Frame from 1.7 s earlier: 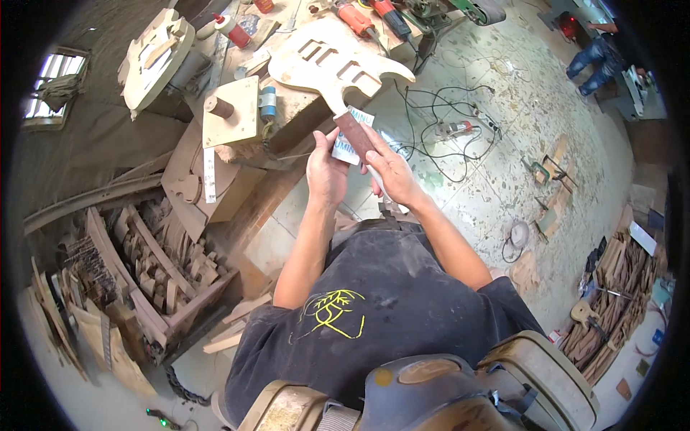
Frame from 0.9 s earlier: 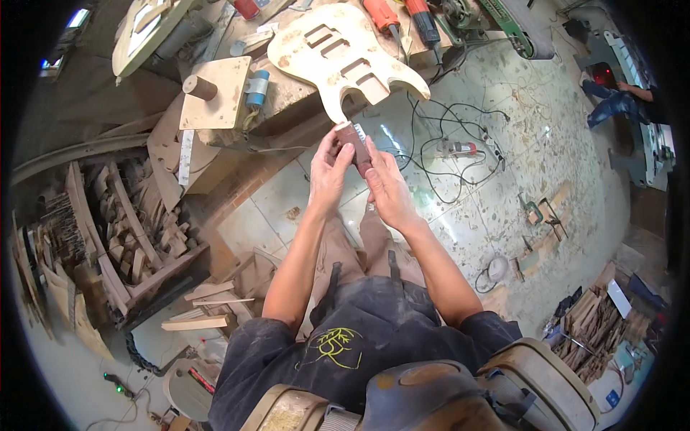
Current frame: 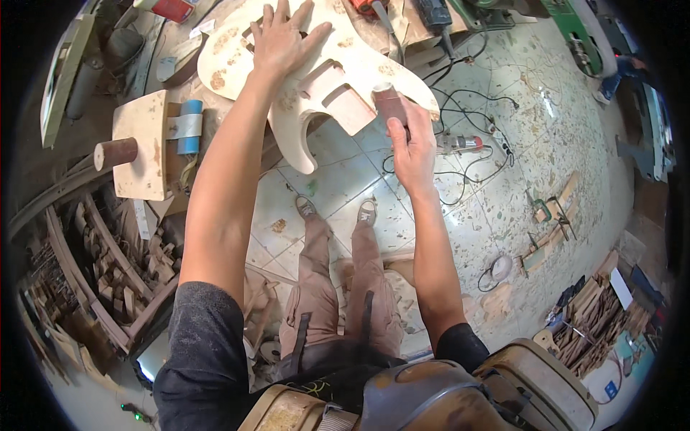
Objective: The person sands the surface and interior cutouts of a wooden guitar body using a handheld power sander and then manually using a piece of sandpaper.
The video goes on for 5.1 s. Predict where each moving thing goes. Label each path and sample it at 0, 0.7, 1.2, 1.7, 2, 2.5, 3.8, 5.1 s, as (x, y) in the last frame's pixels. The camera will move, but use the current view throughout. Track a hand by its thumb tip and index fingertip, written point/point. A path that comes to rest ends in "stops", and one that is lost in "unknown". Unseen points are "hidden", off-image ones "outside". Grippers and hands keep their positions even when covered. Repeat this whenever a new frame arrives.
sandpaper-wrapped tube: (391, 110) (374, 92) (386, 102) (401, 110) (378, 97) (383, 92) (389, 103) (395, 85)
right hand: (390, 121)/(398, 99) (379, 114)/(386, 84) (386, 114)/(394, 85) (400, 124)/(411, 98) (382, 110)/(389, 82) (380, 111)/(394, 86) (388, 110)/(398, 85) (392, 103)/(406, 76)

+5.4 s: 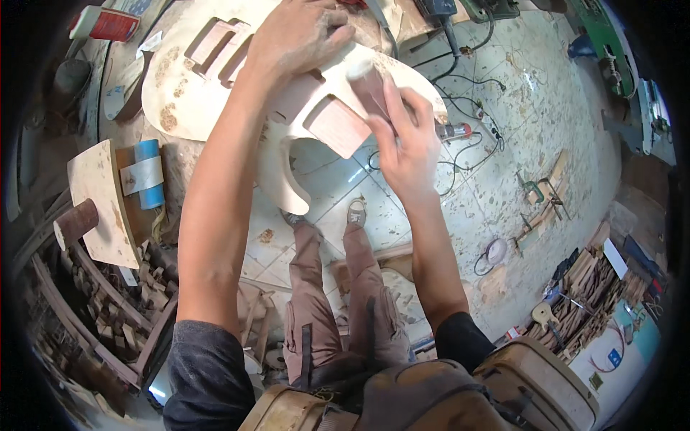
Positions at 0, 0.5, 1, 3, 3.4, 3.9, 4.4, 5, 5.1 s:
sandpaper-wrapped tube: (372, 93) (365, 89) (369, 95) (424, 75) (429, 88) (436, 93) (451, 97) (412, 104) (442, 87)
left hand: (350, 31)/(339, 31) (353, 32)/(341, 34) (351, 30)/(336, 33) (345, 24)/(337, 21) (343, 22)/(336, 15) (342, 18)/(335, 14) (344, 20)/(331, 13) stops
right hand: (373, 123)/(389, 88) (380, 117)/(389, 85) (382, 123)/(389, 91) (402, 104)/(422, 81) (414, 101)/(439, 83) (415, 110)/(442, 94) (431, 108)/(461, 97) (407, 110)/(436, 94) (417, 102)/(448, 90)

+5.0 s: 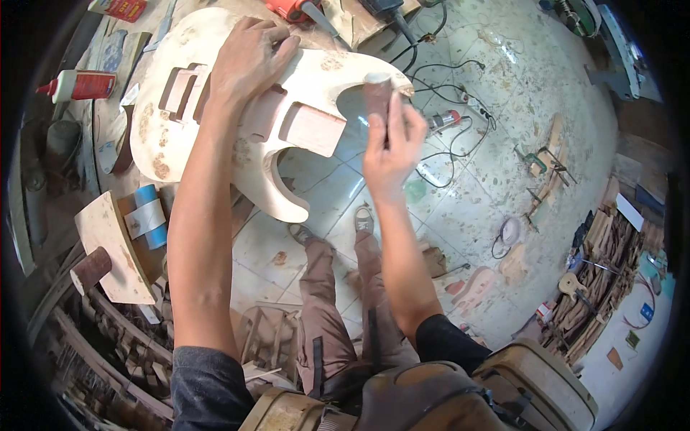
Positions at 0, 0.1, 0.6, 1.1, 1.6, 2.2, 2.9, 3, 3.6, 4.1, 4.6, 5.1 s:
sandpaper-wrapped tube: (378, 103) (403, 79) (356, 82) (326, 100) (344, 117) (349, 110) (341, 105) (336, 103) (315, 86) (425, 172) (380, 120) (330, 94)
left hand: (294, 40)/(282, 36) (295, 41)/(282, 36) (296, 40)/(283, 34) (292, 41)/(286, 37) (297, 50)/(290, 43) (294, 44)/(286, 49) (293, 42)/(285, 46) (293, 44)/(284, 48) (292, 40)/(284, 46) (322, 73)/(305, 47) (237, 50)/(222, 38) (263, 41)/(223, 22)
right hand: (375, 111)/(398, 87) (382, 101)/(409, 80) (354, 107)/(371, 77) (341, 120)/(341, 86) (347, 134)/(346, 100) (359, 131)/(358, 99) (345, 124)/(345, 90) (342, 118)/(341, 86) (330, 104)/(328, 71) (429, 183)/(433, 161) (390, 137)/(395, 106) (341, 115)/(338, 82)

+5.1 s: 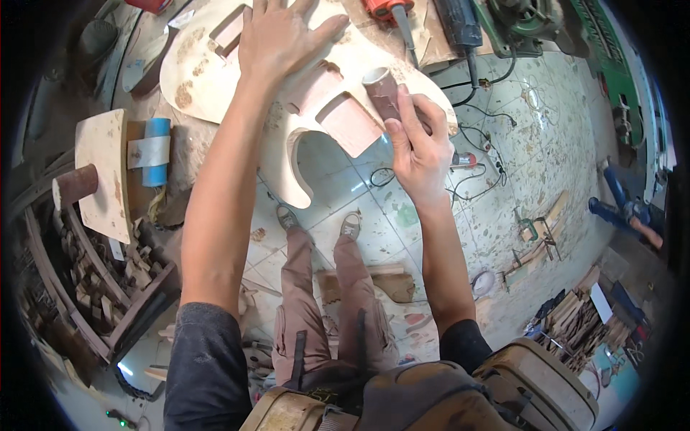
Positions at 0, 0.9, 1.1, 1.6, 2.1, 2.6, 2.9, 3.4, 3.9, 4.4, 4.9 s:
sandpaper-wrapped tube: (386, 100) (378, 127) (371, 103) (369, 98) (368, 96) (370, 98) (377, 119) (378, 113) (399, 152) (381, 130) (381, 132)
left hand: (341, 22)/outside (353, 29)/outside (357, 30)/outside unknown
right hand: (387, 123)/(399, 92) (373, 149)/(389, 117) (372, 141)/(388, 108) (373, 138)/(388, 106) (369, 132)/(386, 100) (374, 137)/(389, 107) (374, 138)/(388, 108) (375, 144)/(390, 115) (394, 175)/(411, 148) (376, 141)/(387, 113) (376, 143)/(386, 113)

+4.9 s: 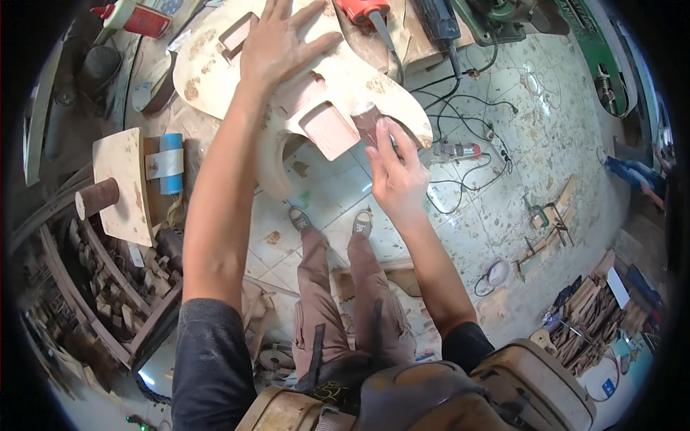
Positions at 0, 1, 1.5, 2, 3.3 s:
sandpaper-wrapped tube: (371, 129) (417, 275) (422, 290) (429, 300) (418, 330)
left hand: (335, 41)/(317, 4) (344, 81)/(336, 36) (399, 107)/(382, 69) (329, 236)/(321, 222) (409, 311)/(410, 289)
right hand: (367, 140)/(372, 112) (415, 277)/(423, 265) (421, 295)/(429, 284) (431, 297)/(433, 292) (419, 340)/(426, 323)

